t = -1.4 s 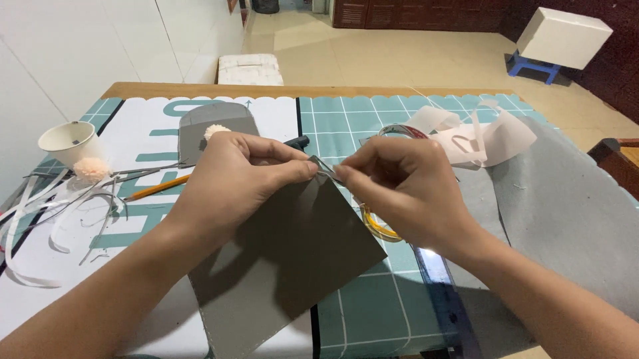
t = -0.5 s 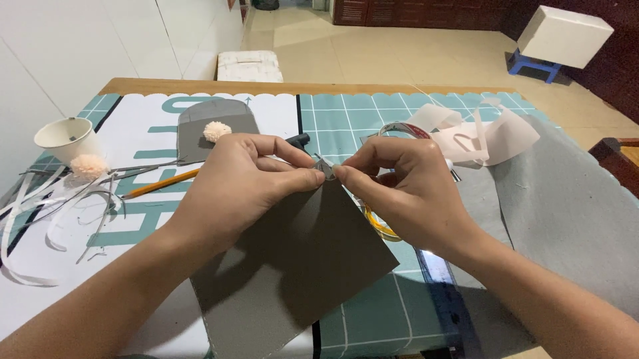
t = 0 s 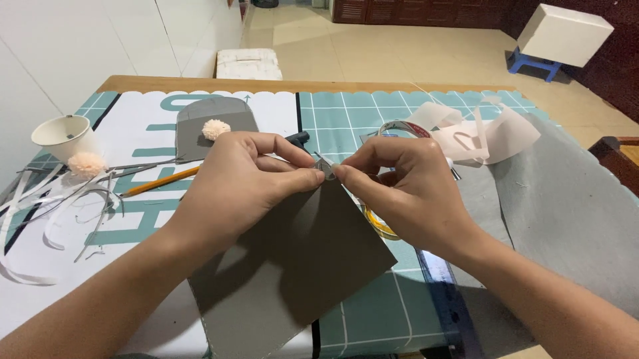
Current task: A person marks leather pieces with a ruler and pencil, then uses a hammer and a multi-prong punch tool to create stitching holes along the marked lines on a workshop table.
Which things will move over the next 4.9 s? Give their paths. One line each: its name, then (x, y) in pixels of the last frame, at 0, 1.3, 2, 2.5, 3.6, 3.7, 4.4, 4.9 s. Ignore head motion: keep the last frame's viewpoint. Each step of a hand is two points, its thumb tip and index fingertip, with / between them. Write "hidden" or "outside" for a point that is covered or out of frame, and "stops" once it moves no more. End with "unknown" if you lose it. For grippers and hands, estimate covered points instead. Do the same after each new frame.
rectangular dark grey leather piece: (290, 264) (295, 257) (294, 253) (297, 259) (246, 195) (245, 193) (231, 179) (171, 186)
sewing needle with white thread: (326, 161) (331, 158) (336, 161) (332, 160) (267, 102) (262, 97) (265, 74) (336, 143)
left hand: (326, 172)/(315, 180) (325, 163)/(321, 165) (319, 161)/(320, 160) (326, 168)/(331, 166) (258, 114)/(261, 113) (256, 111)/(258, 109) (248, 91)/(257, 95) (325, 157)/(338, 157)
right hand: (339, 167)/(344, 186) (341, 159)/(340, 165) (346, 155)/(343, 160) (349, 158)/(339, 159) (361, 140)/(336, 145) (360, 144)/(333, 140) (369, 134)/(367, 129) (349, 146)/(337, 158)

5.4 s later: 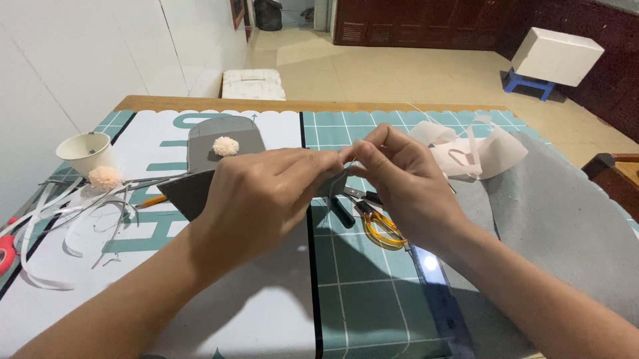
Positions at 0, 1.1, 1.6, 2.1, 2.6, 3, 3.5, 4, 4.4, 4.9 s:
rectangular dark grey leather piece: (198, 194) (253, 224) (257, 221) (274, 219) (281, 247) (273, 276) (277, 282) (270, 257) (270, 250) (256, 257)
sewing needle with white thread: (348, 153) (507, 80) (492, 91) (457, 104) (375, 133) (420, 128) (451, 119) (454, 113) (386, 145) (384, 147)
left hand: (329, 167)/(343, 159) (308, 179)/(316, 178) (307, 177)/(311, 178) (305, 184)/(322, 159) (302, 147)/(298, 138) (289, 219)/(305, 178) (273, 239)/(291, 208) (248, 224)/(250, 219) (274, 195)/(292, 189) (256, 217)/(267, 199)
right hand: (361, 147)/(362, 163) (503, 91)/(507, 85) (498, 102)/(505, 92) (459, 106)/(464, 103) (373, 136)/(372, 158) (415, 134)/(427, 136) (448, 122)/(462, 125) (460, 116)/(464, 122) (391, 147)/(393, 142) (397, 146)/(387, 142)

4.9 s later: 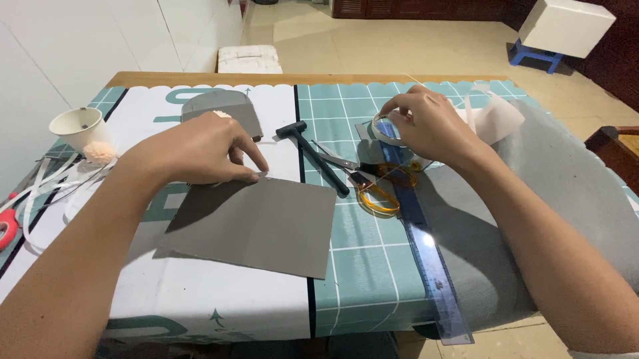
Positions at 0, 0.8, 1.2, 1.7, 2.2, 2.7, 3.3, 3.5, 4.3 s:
transparent blue ruler: (419, 227) (419, 227) (419, 227) (419, 227) (419, 227) (433, 260) (621, 330) (369, 256) (279, 219)
orange pencil: (244, 141) (244, 141) (244, 141) (244, 141) (244, 141) (244, 141) (244, 141) (244, 141) (220, 148)
large curved grey leather sheet: (569, 189) (569, 189) (569, 189) (592, 203) (576, 185) (565, 197) stops
left hand: (253, 185)/(264, 169) (240, 192)/(237, 177) (240, 193)/(236, 175) (243, 192)/(238, 176) (244, 191)/(237, 174) (244, 192)/(236, 174) (239, 191)/(239, 169) (235, 193)/(229, 178) (203, 152)/(208, 159)
right hand: (395, 114)/(385, 110) (401, 122)/(398, 93) (489, 186)/(490, 170) (490, 175)/(505, 150) (472, 174)/(482, 131) outside/(422, 301) outside outside (303, 306)/(268, 277)

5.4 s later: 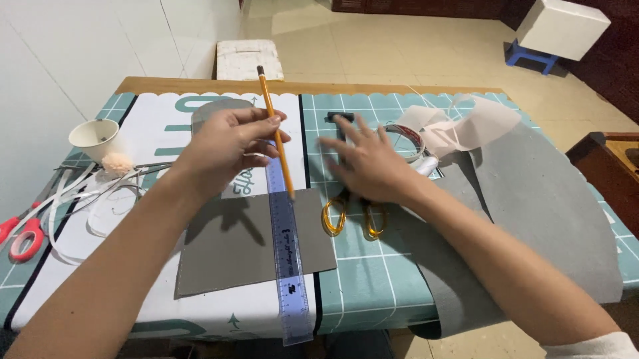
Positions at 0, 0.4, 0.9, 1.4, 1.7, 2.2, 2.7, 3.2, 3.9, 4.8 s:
transparent blue ruler: (285, 231) (285, 231) (285, 231) (285, 231) (285, 231) (289, 232) (311, 235) stops
orange pencil: (277, 135) (284, 143) (330, 121) (382, 172) (387, 165) (361, 191) (359, 188) (398, 149) (382, 161) (382, 162)
scissors with amber handles: (354, 204) (360, 192) (360, 186) stops
small black hammer: (340, 133) (322, 138) (322, 138) (326, 135) (338, 122) stops
left hand: (281, 119)/(284, 119) (287, 124)/(294, 132) (299, 159)/(286, 122) (300, 159)/(286, 168) (342, 143)/(334, 150) (296, 234)/(278, 176) (320, 244)/(307, 177) stops
right hand: (329, 163)/(317, 139) (335, 205)/(324, 158) (331, 157)/(328, 171) (349, 136)/(344, 142) (354, 131)/(346, 131) (326, 212)/(318, 165) (327, 219)/(320, 152) (344, 133)/(345, 152) (328, 160)/(348, 181) (328, 163)/(346, 183)

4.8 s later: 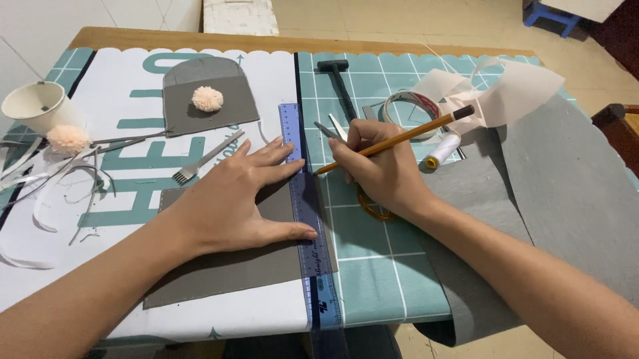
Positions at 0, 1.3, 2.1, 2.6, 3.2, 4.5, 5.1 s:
orange pencil: (394, 141) (403, 179) (392, 183) (382, 175) (374, 179) (391, 164) (403, 183)
right hand: (328, 141)/(350, 167) (320, 184)/(365, 196) (321, 230)/(366, 225) (315, 227)/(360, 226) (317, 240)/(353, 240) (321, 155)/(355, 171) (325, 206)/(368, 214)

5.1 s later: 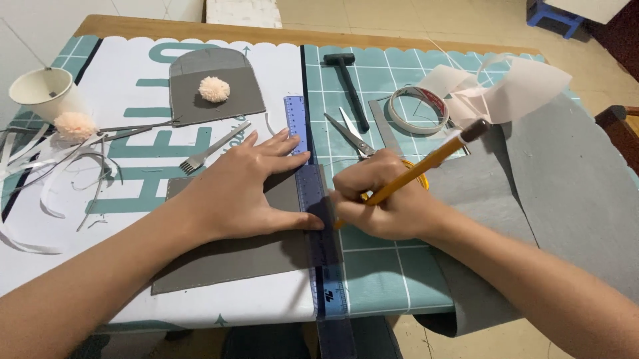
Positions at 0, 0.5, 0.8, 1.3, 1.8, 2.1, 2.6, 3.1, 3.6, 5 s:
transparent blue ruler: (316, 215) (316, 216) (316, 215) (316, 216) (307, 215) (256, 180) (219, 173) (208, 149) stops
orange pencil: (411, 175) (399, 171) (389, 169) (395, 131) (422, 127) (467, 101) (468, 84) (379, 57) (342, 104) (327, 114)
metal multi-prong punch: (215, 148) (215, 148) (215, 148) (215, 148) (215, 148) (215, 148) (215, 148) (206, 130) (214, 131) (251, 101)
left hand: (319, 233)/(310, 153) (317, 232)/(309, 153) (318, 230)/(309, 152) (318, 232)/(310, 153) (312, 223)/(309, 150) (235, 173)/(282, 160) (233, 189)/(263, 91) (189, 158)/(201, 135) (188, 131)/(182, 151) (260, 126)/(264, 127)
right hand: (333, 197)/(376, 204) (333, 217)/(370, 215) (329, 217)/(369, 216) (328, 156)/(358, 176) (345, 106)/(350, 134) (380, 86)/(373, 91) (394, 76)/(388, 64) (377, 102)/(398, 120) (345, 133)/(346, 100) (364, 162)/(347, 130)

